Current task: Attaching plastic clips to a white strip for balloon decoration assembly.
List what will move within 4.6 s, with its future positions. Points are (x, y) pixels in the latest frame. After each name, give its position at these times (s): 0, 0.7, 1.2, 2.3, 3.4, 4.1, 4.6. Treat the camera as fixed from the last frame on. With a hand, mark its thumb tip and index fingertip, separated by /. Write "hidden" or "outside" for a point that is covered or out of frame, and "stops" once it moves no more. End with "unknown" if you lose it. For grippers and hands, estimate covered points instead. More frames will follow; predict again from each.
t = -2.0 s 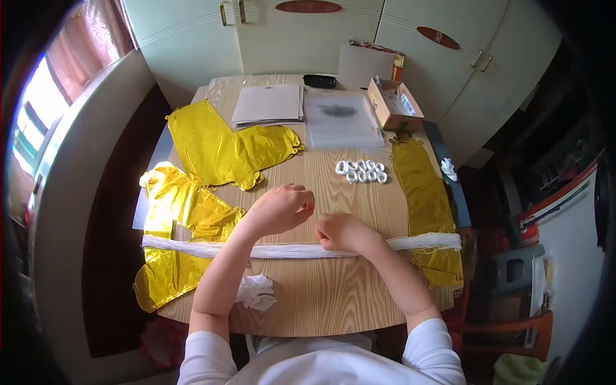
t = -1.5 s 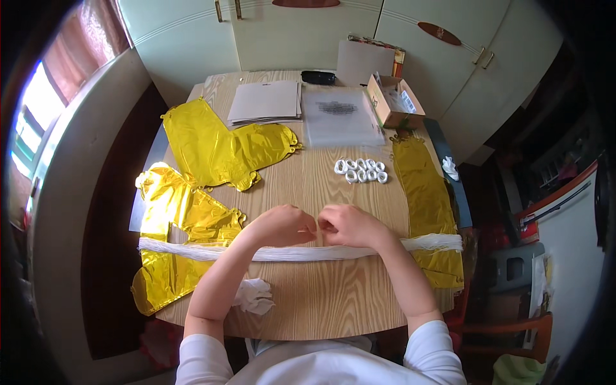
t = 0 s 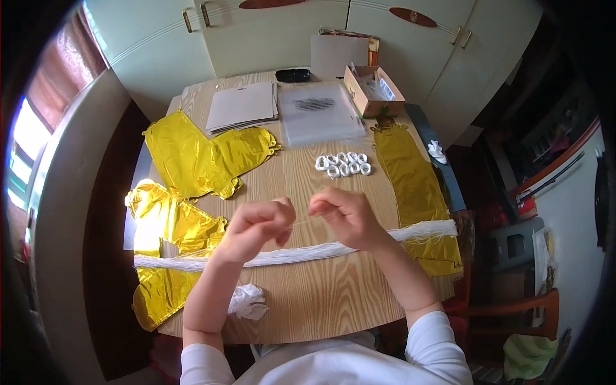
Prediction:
white string wound into a coil: (302, 221) (278, 203) (295, 225) (296, 225) (297, 192) (303, 192) (307, 200)
left hand: (287, 226)/(294, 226) (278, 216)/(283, 214) (280, 226)/(287, 231) (284, 217)/(292, 211) (293, 201)/(303, 202) (300, 209)/(307, 192) (303, 208)/(313, 210)
right hand: (308, 214)/(306, 216) (301, 216)/(304, 218) (305, 226)/(308, 222) (300, 235)/(310, 234) (299, 220)/(300, 217) (308, 205)/(314, 202) (318, 203)/(314, 198)

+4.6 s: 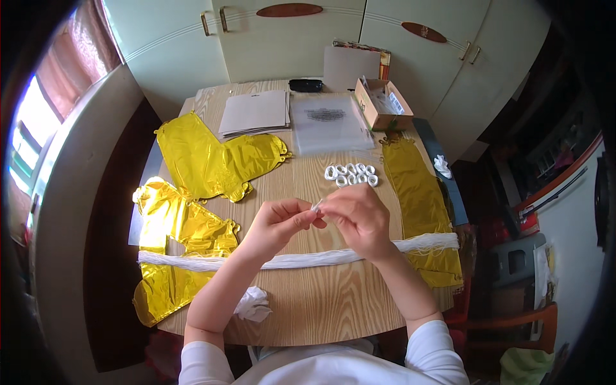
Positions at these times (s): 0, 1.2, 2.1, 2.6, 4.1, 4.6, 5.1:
white string wound into a coil: (317, 207) (337, 166) hidden hidden hidden hidden hidden
white string wound into a coil: hidden hidden hidden hidden (308, 251) (312, 251) (321, 232)
left hand: (312, 214)/(321, 217) (284, 192)/(288, 188) (282, 189)/(285, 186) (296, 228)/(295, 226) (304, 251)/(300, 250) (305, 252)/(302, 251) (316, 237)/(316, 237)
right hand: (327, 210)/(324, 205) (342, 163)/(341, 161) (333, 181)/(334, 162) (321, 246)/(319, 244) (314, 252)/(316, 247) (320, 251)/(320, 248) (323, 243)/(318, 228)

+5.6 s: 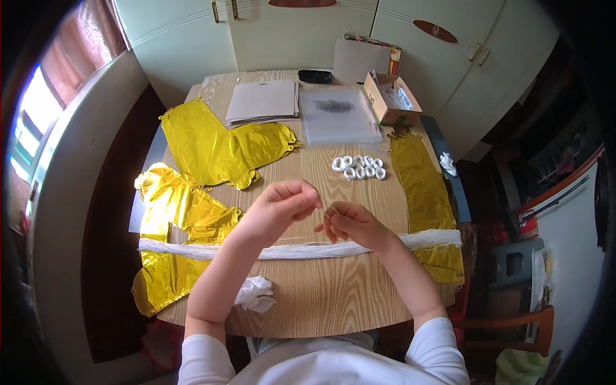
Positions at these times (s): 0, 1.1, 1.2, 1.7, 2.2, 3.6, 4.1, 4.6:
white string wound into a coil: (322, 209) (328, 220) (319, 213) (326, 224) (325, 219) (331, 210) (334, 217) (335, 201)
left hand: (307, 193)/(316, 203) (313, 221)/(316, 224) (313, 222)/(319, 223) (316, 224)/(320, 233) (314, 208)/(326, 208) (324, 220)/(333, 214) (319, 216)/(327, 216) (324, 216)/(334, 205)
right hand: (331, 220)/(325, 225) (330, 224)/(329, 226) (330, 219)/(331, 220) (338, 215)/(340, 215) (330, 229)/(330, 229) (326, 227)/(327, 229) (340, 211)/(340, 211) (340, 211)/(343, 207)

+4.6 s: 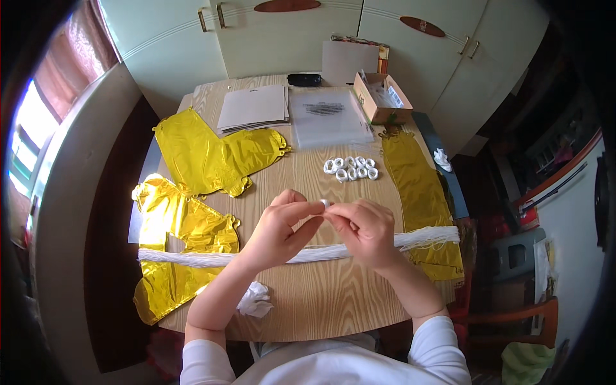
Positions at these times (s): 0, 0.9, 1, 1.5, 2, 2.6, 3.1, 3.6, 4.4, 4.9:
white string wound into a coil: (324, 204) (323, 198) (325, 202) (323, 205) (322, 221) (354, 160) (346, 164) hidden hidden hidden
left hand: (315, 220)/(324, 208) (314, 214)/(323, 199) (315, 219)/(325, 207) (316, 212)/(326, 214) (320, 225)/(322, 224) (327, 188)/(320, 162) (350, 198)/(337, 161) (344, 194)/(336, 156) (344, 182)/(339, 153) (317, 182)/(318, 174)
right hand: (330, 214)/(333, 210) (320, 213)/(331, 210) (321, 213)/(336, 213) (332, 220)/(329, 213) (332, 221)/(326, 215) (357, 159)/(358, 158) (348, 163)/(350, 161) (352, 172)/(353, 150) (352, 182)/(348, 159) (327, 222)/(328, 218)

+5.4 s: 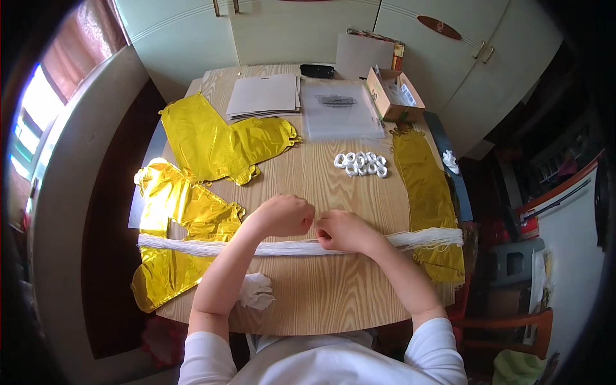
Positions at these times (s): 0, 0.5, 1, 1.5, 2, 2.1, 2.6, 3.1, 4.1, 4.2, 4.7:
white string wound into a coil: hidden hidden (321, 216) (331, 217) (335, 241) (329, 241) (336, 190) (338, 239) (333, 227) (331, 226) (330, 235)
left hand: (304, 228)/(304, 222) (307, 237)/(308, 233) (316, 228)/(312, 225) (327, 227)/(327, 226) (323, 243)/(327, 249) (311, 230)/(318, 239) (324, 216)/(340, 195) (327, 233)/(329, 229) (330, 227)/(327, 224) (327, 227)/(328, 224) (319, 244)/(323, 243)
right hand: (325, 239)/(326, 235) (324, 235)/(325, 229) (324, 220)/(318, 215) (342, 234)/(331, 216) (340, 251)/(328, 257) (340, 244)/(329, 253) (334, 230)/(336, 235) (352, 226)/(350, 225) (336, 241)/(337, 234) (336, 239)/(337, 232) (339, 235)/(340, 229)

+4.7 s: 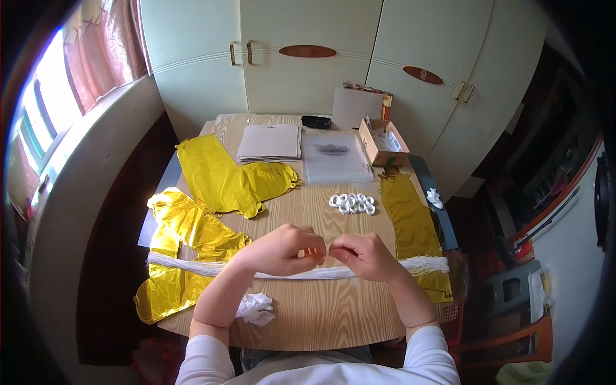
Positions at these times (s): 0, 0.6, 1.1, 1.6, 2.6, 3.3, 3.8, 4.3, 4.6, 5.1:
white string wound into a coil: (325, 252) (330, 221) (327, 247) (328, 223) (325, 246) (324, 229) (330, 228) (329, 223) (330, 222) (332, 228)
left hand: (316, 259)/(320, 258) (322, 240)/(330, 234) (314, 242)/(317, 243) (319, 228)/(323, 235) (315, 240)/(321, 246) (320, 234)/(326, 238) (320, 236)/(326, 231) (321, 236)/(333, 226) (324, 235)/(332, 222) (329, 234)/(335, 235)
right hand: (333, 252)/(334, 248) (327, 251)/(327, 252) (335, 250)/(334, 252) (324, 253)/(325, 252) (323, 251)/(326, 252) (319, 259)/(318, 254) (332, 244)/(333, 241) (329, 234)/(328, 228) (332, 232)/(339, 230) (344, 232)/(345, 225)

